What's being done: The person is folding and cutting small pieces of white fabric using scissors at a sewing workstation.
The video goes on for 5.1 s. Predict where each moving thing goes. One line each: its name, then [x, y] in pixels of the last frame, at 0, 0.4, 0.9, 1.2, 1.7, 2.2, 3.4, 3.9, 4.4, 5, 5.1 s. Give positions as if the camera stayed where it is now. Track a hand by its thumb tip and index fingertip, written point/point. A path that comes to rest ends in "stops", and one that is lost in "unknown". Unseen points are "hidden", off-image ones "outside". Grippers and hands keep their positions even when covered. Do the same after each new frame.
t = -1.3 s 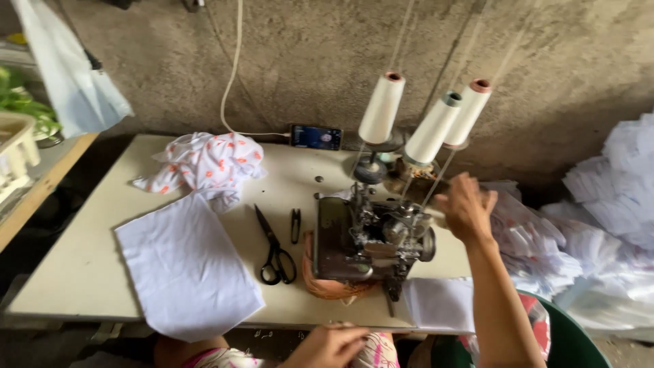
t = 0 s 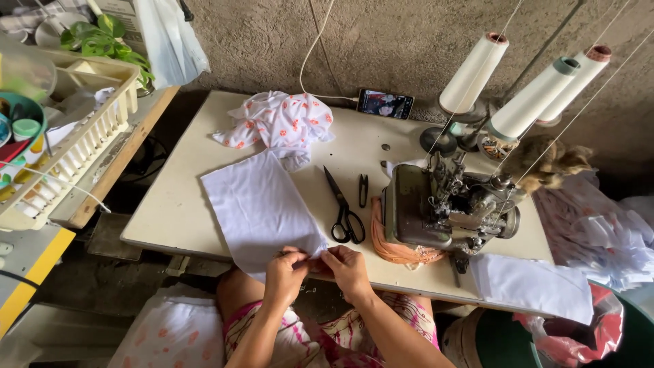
white fabric piece: [262, 213] [260, 214] [261, 214] [259, 214] [249, 208] [250, 182] [283, 247] [281, 254] [294, 261] [278, 238] [275, 237]
left hand: [309, 264]/[314, 257] [318, 254]/[313, 252] [288, 244]/[290, 242] [296, 248]/[290, 239] [217, 235]/[208, 226] [202, 232]/[204, 215] [242, 235]/[234, 240] [296, 228]/[285, 215] [262, 245]/[279, 243] [257, 227]/[242, 226] [253, 234]/[233, 227]
right hand: [322, 252]/[319, 256] [324, 250]/[320, 252] [335, 254]/[340, 238] [300, 241]/[294, 240] [286, 187]/[284, 184] [324, 176]/[314, 163] [306, 212]/[313, 208] [289, 280]/[301, 238] [324, 269]/[324, 252] [283, 234]/[294, 206] [278, 243]/[293, 212]

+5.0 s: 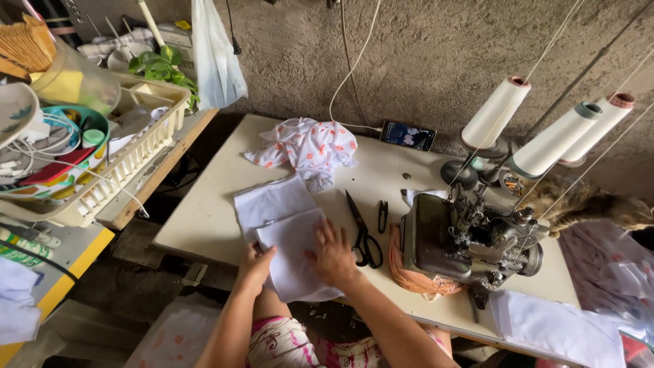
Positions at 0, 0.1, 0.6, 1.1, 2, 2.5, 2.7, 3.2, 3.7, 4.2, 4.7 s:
large black scissors: [362, 230] [362, 230] [362, 227] [386, 291] [398, 342] [391, 338] [386, 331] [394, 331] [392, 331] [376, 316] [374, 304]
left hand: [278, 244]/[263, 242] [273, 250]/[255, 242] [326, 240]/[319, 224] [341, 265]/[333, 242] [338, 281]/[337, 281] [336, 271]/[335, 272] stops
right hand: [303, 252]/[316, 226] [298, 260]/[314, 232] [351, 249]/[354, 240] [386, 317]/[388, 308] [401, 343]/outside [396, 341]/outside [391, 334]/[375, 367] [403, 336]/outside [399, 338]/outside [382, 317]/[362, 352] [385, 305]/[360, 336]

